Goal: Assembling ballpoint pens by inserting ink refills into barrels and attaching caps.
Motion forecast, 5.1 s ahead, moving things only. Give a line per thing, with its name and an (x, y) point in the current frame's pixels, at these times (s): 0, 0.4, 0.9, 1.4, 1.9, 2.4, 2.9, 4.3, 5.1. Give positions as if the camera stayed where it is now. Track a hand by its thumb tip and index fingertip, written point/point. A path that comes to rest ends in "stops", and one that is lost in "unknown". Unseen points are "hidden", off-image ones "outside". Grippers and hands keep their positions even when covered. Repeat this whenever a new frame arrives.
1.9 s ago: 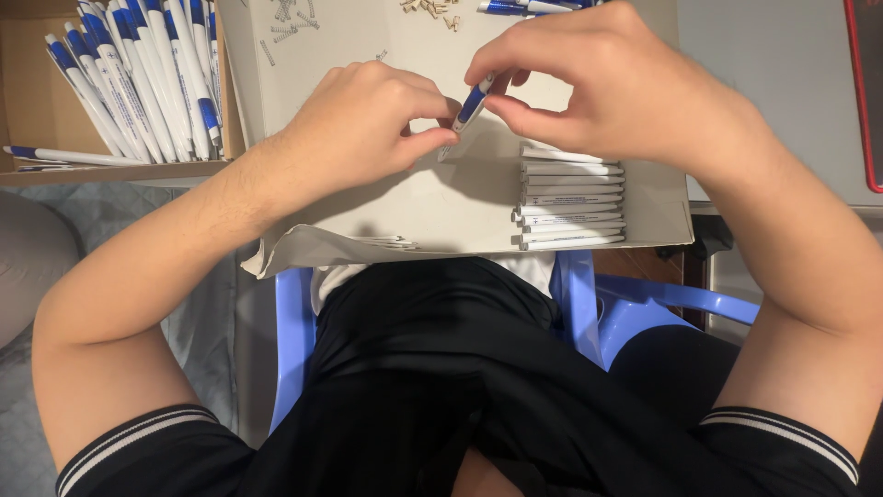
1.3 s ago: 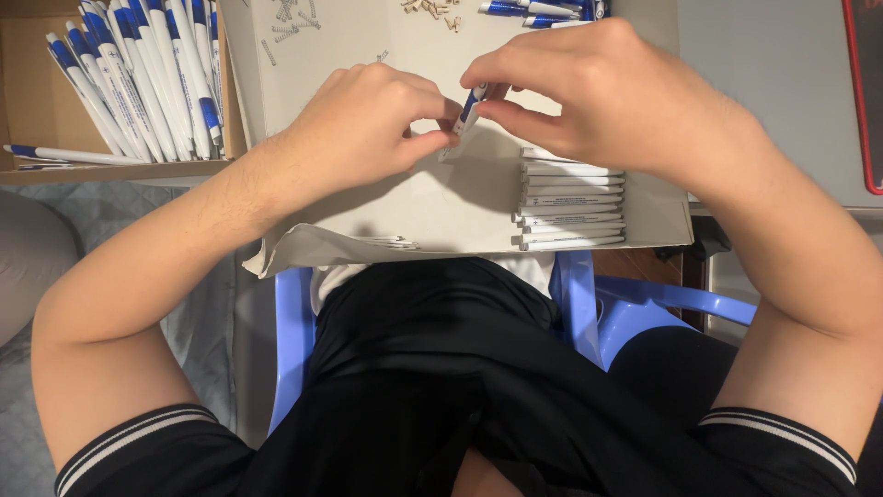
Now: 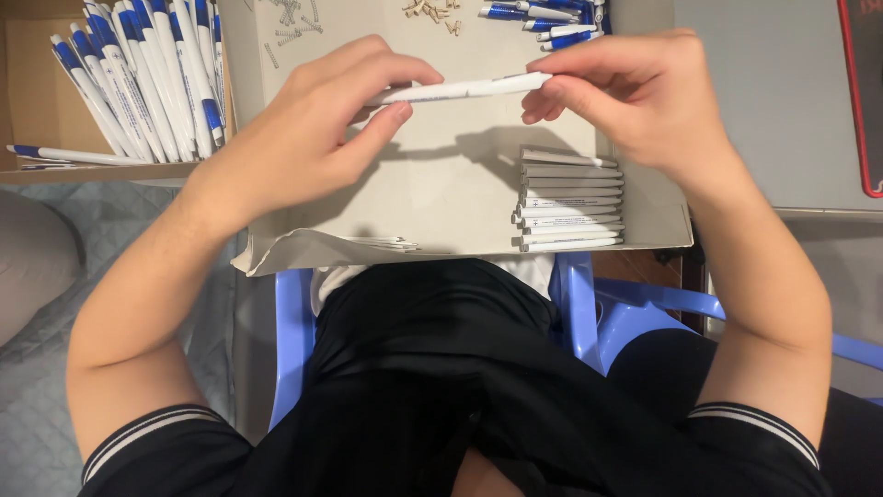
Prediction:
white printed pen barrel: (435, 92) (431, 121) (430, 118) (434, 123) (437, 126) (440, 132) (442, 134) stops
blue and white pen cap: (519, 83) (501, 110) (501, 113) (501, 116) (505, 122) (507, 124) (510, 124) (508, 131) (509, 133)
left hand: (402, 103)/(433, 88) (407, 132)/(425, 116) (407, 129)/(420, 114) (409, 133)/(423, 119) (410, 134)/(425, 123) (418, 143)/(430, 129) (421, 145)/(434, 133) (422, 145)/(431, 138) (422, 146)/(431, 141)
right hand: (542, 82)/(530, 75) (529, 105)/(525, 124) (522, 120)/(520, 126) (528, 112)/(528, 148) (520, 137)/(513, 143) (515, 130)/(498, 102) (518, 131)/(509, 120) (517, 146)/(518, 123) (515, 150)/(514, 126)

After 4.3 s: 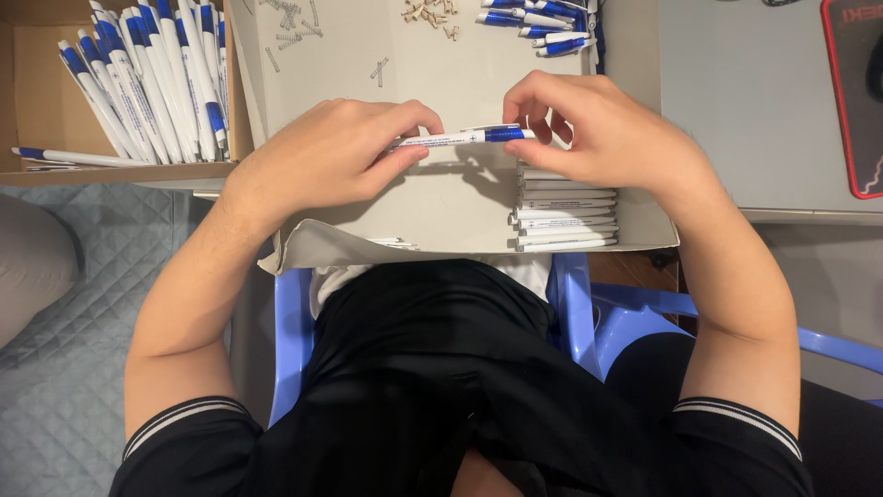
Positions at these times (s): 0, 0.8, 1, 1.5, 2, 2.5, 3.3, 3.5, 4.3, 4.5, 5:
right hand: (513, 149)/(514, 127) (511, 153)/(511, 129) (513, 147)/(511, 137) (510, 156)/(505, 131) (513, 137)/(511, 151) (512, 152)/(512, 138) (515, 148)/(511, 133) (513, 142)/(511, 144) (513, 136)/(516, 148) (506, 154)/(507, 131) (512, 141)/(511, 141)

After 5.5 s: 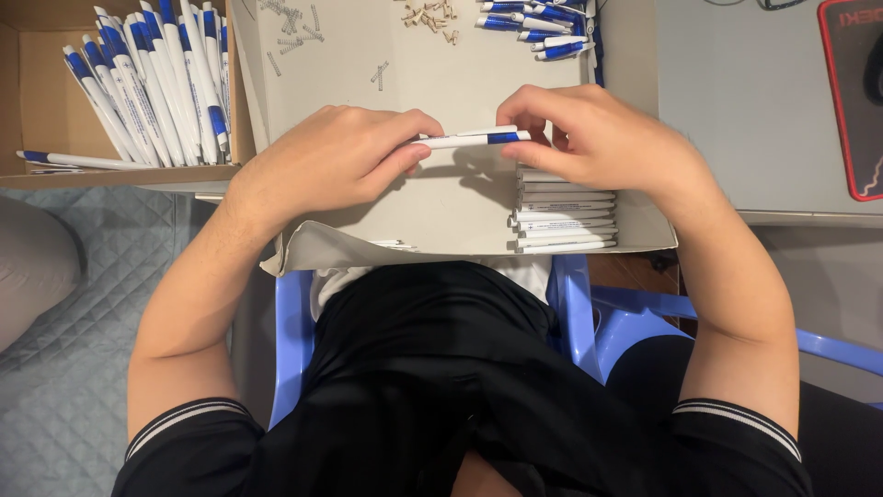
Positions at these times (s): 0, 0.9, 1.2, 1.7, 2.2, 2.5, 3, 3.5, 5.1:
white printed pen barrel: (444, 141) (447, 140) (448, 144) (446, 149) (447, 148) (433, 124) (122, 9) (120, 57) hidden
blue and white pen cap: (505, 137) (508, 135) (509, 136) (507, 140) (506, 145) (496, 119) (290, 63) (109, 13) hidden
left hand: (419, 145)/(434, 147) (417, 142)/(421, 163) (423, 152)/(430, 153) (423, 156)/(428, 156) (423, 147)/(425, 152) (410, 130)/(414, 128) (132, 27)/(131, 30) (129, 93)/(126, 86) (327, 216)/(319, 204)
right hand: (510, 152)/(507, 132) (510, 149)/(502, 134) (511, 144)/(511, 152) (512, 148)/(510, 156) (512, 150)/(516, 164) (512, 159)/(504, 149) (533, 151)/(520, 159) (530, 149)/(518, 158) (714, 95)/(709, 103)

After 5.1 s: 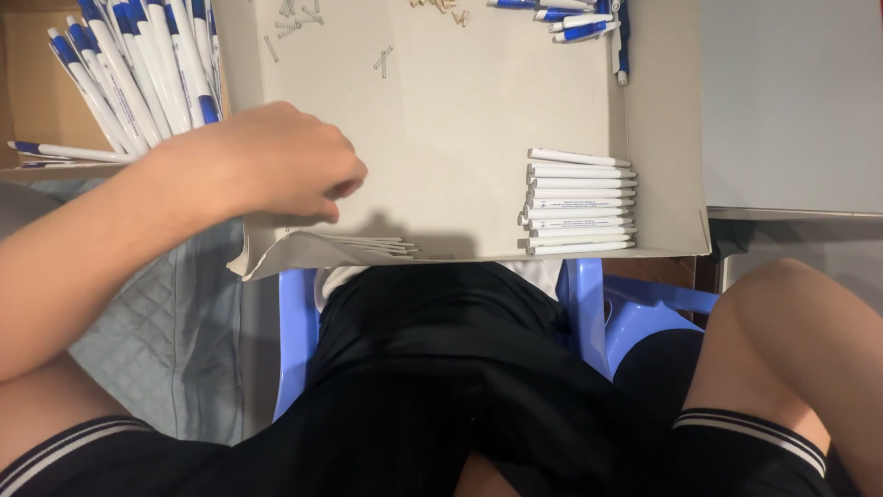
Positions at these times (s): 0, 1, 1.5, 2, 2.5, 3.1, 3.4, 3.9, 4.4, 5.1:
thin white ink refill: hidden (378, 200) (394, 154) (381, 112) (353, 146) (356, 148) (356, 149) (355, 156) (360, 130) (457, 16)
left hand: (325, 216)/(316, 203) (346, 179)/(330, 196) (373, 140)/(350, 162) (353, 110)/(310, 119) (280, 154)/(293, 166) (275, 173)/(297, 178) (279, 172)/(298, 179) (286, 178)/(299, 173) (270, 138)/(294, 144) (410, 50)/(386, 32)
right hand: (749, 88)/(743, 95) (742, 170)/(737, 165) (706, 193)/(703, 183) (750, 166)/(743, 146) (625, 61)/(593, 80) (567, 76)/(543, 92) (564, 76)/(540, 95) (560, 79)/(538, 96) (573, 92)/(552, 107) (561, 104)/(554, 101)

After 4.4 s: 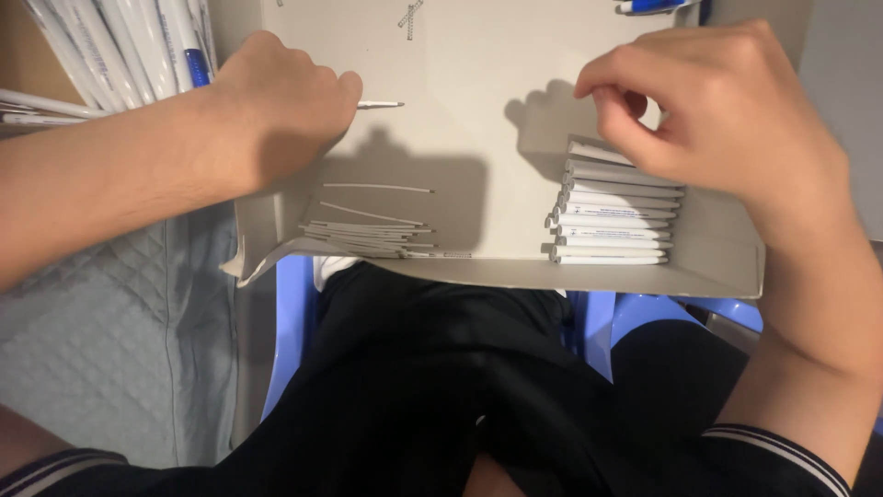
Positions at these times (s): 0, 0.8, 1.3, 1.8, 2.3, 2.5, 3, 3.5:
thin white ink refill: (374, 105) outside (527, 3) (540, 19) (552, 34) (534, 68) (483, 42) (434, 17)
small metal spring: hidden hidden hidden hidden (599, 31) (577, 70) (515, 43) (455, 16)
white pen barrel: (607, 153) (607, 153) (607, 153) (607, 153) (607, 153) (607, 153) (607, 153) (589, 148)
left hand: (274, 109)/(301, 116) (451, 23)/outside (558, 134)/(578, 68) unknown
right hand: (622, 82)/(595, 97) (618, 98)/(609, 94) (594, 133)/(601, 123) outside/(714, 43) (630, 28)/(629, 46) (588, 62)/(598, 73) (600, 131)/(600, 148) (599, 150)/(602, 152)

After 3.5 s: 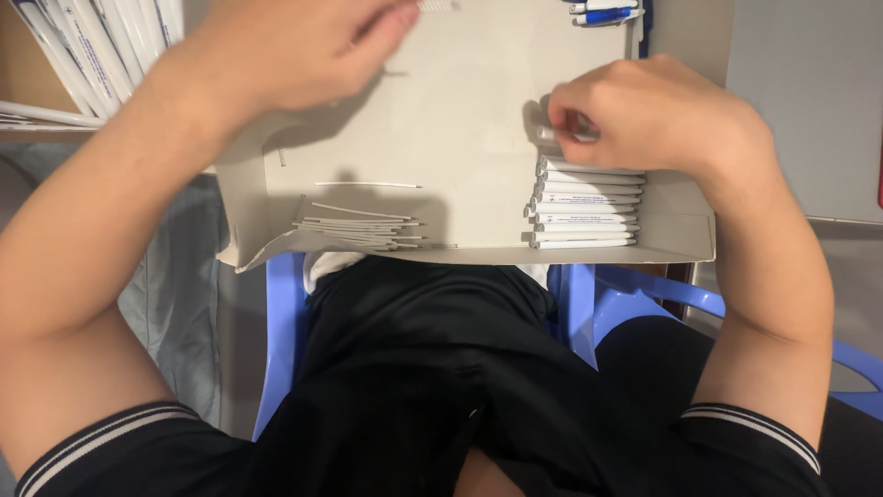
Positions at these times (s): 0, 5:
white pen barrel: (568, 137) (530, 109)
left hand: (404, 16)/(371, 41) (512, 33)/(514, 22)
right hand: (578, 139)/(581, 142) (540, 109)/(526, 108)

